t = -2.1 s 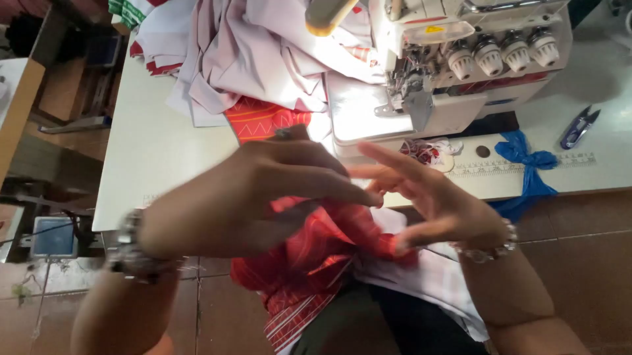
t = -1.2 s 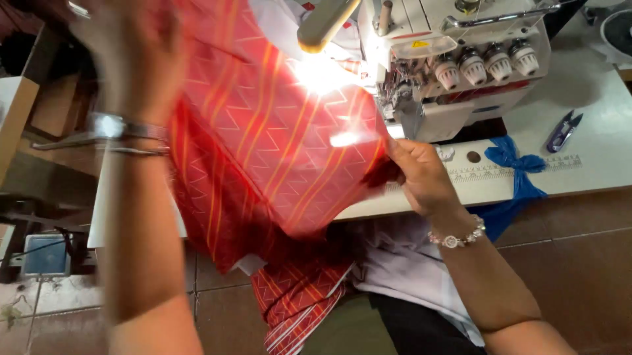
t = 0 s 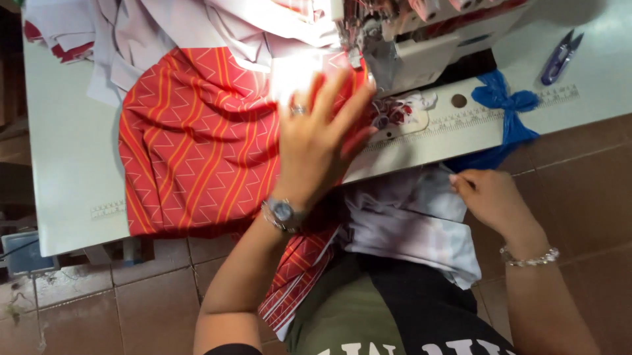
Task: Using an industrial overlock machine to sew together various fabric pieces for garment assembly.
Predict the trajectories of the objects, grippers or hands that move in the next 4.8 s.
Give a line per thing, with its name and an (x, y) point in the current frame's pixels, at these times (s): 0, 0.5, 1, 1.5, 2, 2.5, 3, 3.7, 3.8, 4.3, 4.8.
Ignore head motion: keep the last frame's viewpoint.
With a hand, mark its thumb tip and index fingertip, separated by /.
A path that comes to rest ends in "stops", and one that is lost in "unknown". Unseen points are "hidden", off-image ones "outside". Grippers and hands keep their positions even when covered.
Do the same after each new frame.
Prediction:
red zigzag-striped fabric panel: (225, 146) (338, 173) stops
white and red jersey panel with logo: (415, 222) (427, 224) (427, 318) (145, 161) (166, 139) (195, 136) (189, 149) (210, 157) (214, 157) (214, 157) (181, 171)
left hand: (379, 131)/(374, 94) (398, 199)/(398, 190) outside/(383, 335) outside (335, 107)/(336, 97) (341, 97)/(337, 94) (326, 120)/(333, 106) (325, 76)/(326, 71) (327, 77)/(327, 72) (330, 72)/(327, 68) (333, 70)/(334, 64)
right hand: (455, 178)/(459, 193) (472, 194)/(475, 191) (495, 277)/(494, 281) (388, 143)/(407, 135) (355, 131)/(351, 112) (357, 141)/(368, 128) (358, 138)/(362, 138) (369, 139)/(368, 149) (365, 145)/(366, 150) (364, 149)/(366, 146) (363, 154)/(365, 150)

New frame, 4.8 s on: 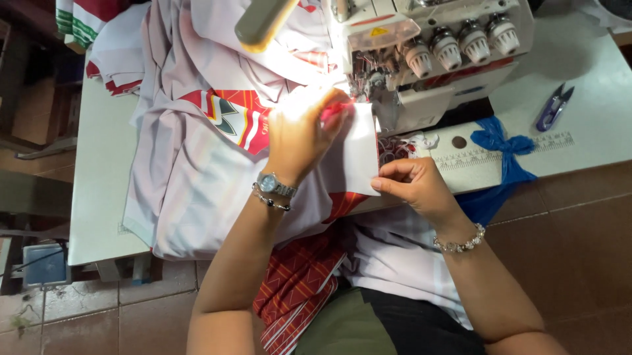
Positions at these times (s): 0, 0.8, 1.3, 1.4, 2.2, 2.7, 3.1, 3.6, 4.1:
red zigzag-striped fabric panel: (344, 203) (348, 202) (364, 185) (269, 115) (345, 187) (344, 191) (348, 188) (342, 182) (344, 144)
white and red jersey panel with logo: (222, 187) (234, 179) (237, 179) (237, 178) (233, 178) (231, 175) (234, 174) (229, 168) (211, 178)
left hand: (344, 112)/(345, 107) (348, 143)/(368, 113) (372, 174)/(369, 155) (366, 175)/(371, 168) (350, 144)/(354, 137) (358, 121)/(355, 113) (364, 125)/(362, 123) (347, 142)/(357, 133) (331, 89)/(322, 69)
right hand: (369, 185)/(372, 181) (373, 188)/(376, 185) (373, 164)/(373, 157) (374, 163)/(375, 157) (376, 129)/(374, 135) (373, 105)/(376, 105) (402, 109)/(401, 110) (404, 133)/(371, 126) (357, 180)/(360, 173)

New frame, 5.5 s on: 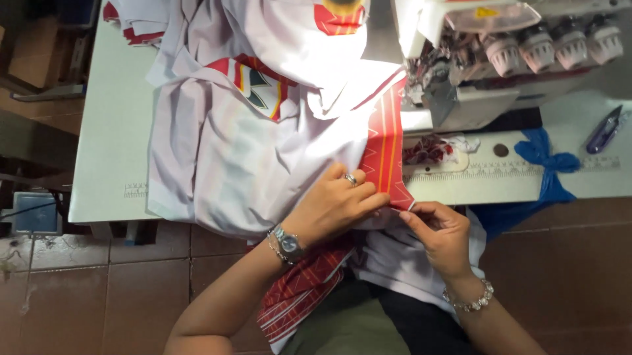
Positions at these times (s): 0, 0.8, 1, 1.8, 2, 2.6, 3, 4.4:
red zigzag-striped fabric panel: (385, 153) (395, 122) (390, 111) (386, 110) (371, 94) (388, 80) (382, 82) (332, 141)
white and red jersey panel with logo: (257, 158) (304, 181) (290, 173) (297, 148) (298, 147) (323, 154) (326, 177) (259, 160)
left hand: (383, 206)/(378, 201) (412, 186)/(402, 170) (406, 140)/(398, 116) (390, 125)/(386, 96) (390, 108)/(385, 80) (424, 215)/(422, 179) (411, 202)/(419, 200) (259, 80)/(259, 63)
right hand: (399, 213)/(404, 209) (431, 189)/(419, 185) (419, 168)/(408, 165) (399, 176)/(405, 179) (401, 170)/(404, 174) (418, 174)/(419, 158) (434, 198)/(438, 166) (442, 162)/(434, 157)

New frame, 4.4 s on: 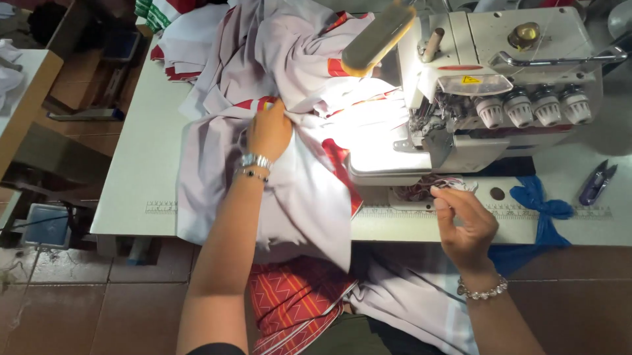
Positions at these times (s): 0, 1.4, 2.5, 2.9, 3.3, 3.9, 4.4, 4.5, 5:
red zigzag-striped fabric panel: (341, 173) (302, 124) (344, 85) stops
white and red jersey panel with logo: (276, 182) (245, 79) (288, 89) stops
red zigzag-striped fabric panel: (294, 291) (294, 291) (278, 284) (310, 288) (301, 308) (279, 203) (289, 178) (289, 174) (303, 172)
left hand: (280, 116)/(282, 102) (310, 66)/(310, 50) (312, 314)/(315, 313) (254, 291)/(269, 279) (302, 284)/(332, 274) (159, 104)/(148, 72) (411, 221)/(412, 164) (415, 221)/(419, 166) (427, 199)/(432, 154)
right hand: (438, 196)/(432, 191) (439, 195)/(433, 196) (329, 291)/(315, 274) (371, 299)/(352, 268) (402, 318)/(387, 275) (438, 218)/(430, 196) (420, 178)/(432, 161) (417, 186)/(437, 165) (484, 236)/(485, 241)

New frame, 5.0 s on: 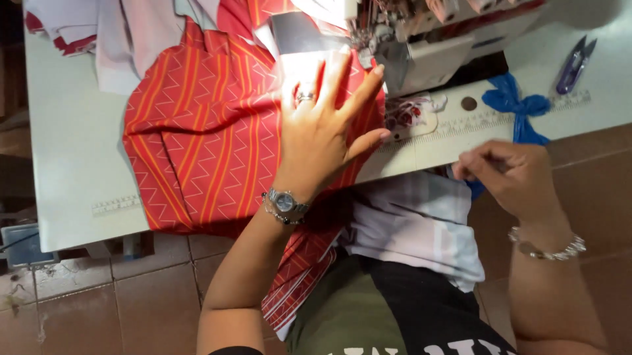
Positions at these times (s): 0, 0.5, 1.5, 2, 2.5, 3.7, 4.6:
red zigzag-striped fabric panel: (237, 133) (218, 57) stops
white and red jersey panel with logo: (413, 227) (427, 229) (445, 237) (505, 328) outside (210, 162) (214, 170)
left hand: (388, 130)/(382, 75) (402, 189)/(401, 184) (440, 226)/(435, 215) outside (148, 315)/(144, 347) (333, 78)/(334, 70) (334, 64)/(327, 69)
right hand: (458, 157)/(459, 163) (464, 198)/(469, 193) (478, 239)/(470, 225) outside/(629, 298) (509, 212)/(505, 186) (382, 132)/(385, 128) (385, 135)/(389, 143)

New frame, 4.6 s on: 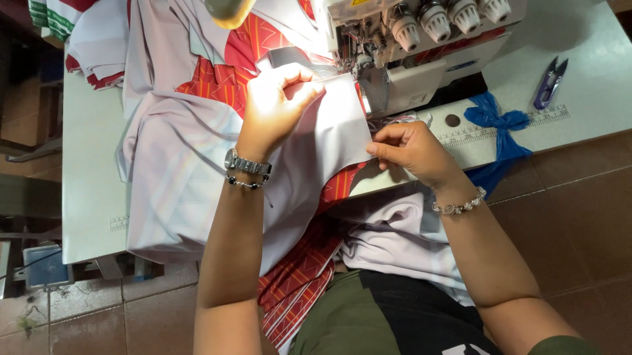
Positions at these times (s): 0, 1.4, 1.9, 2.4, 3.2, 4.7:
white and red jersey panel with logo: (212, 173) (213, 176) (211, 177) (215, 177) (219, 168) (227, 169)
left hand: (318, 87)/(312, 91) (321, 82)/(319, 85) (320, 87)/(318, 87) (330, 92)/(331, 85) (358, 139)/(353, 97) (358, 163)/(359, 163)
right hand: (368, 147)/(373, 155) (365, 155)/(369, 164) (366, 159)/(371, 165) (372, 165)/(365, 158) (371, 184)/(364, 170) (373, 155)/(364, 153)

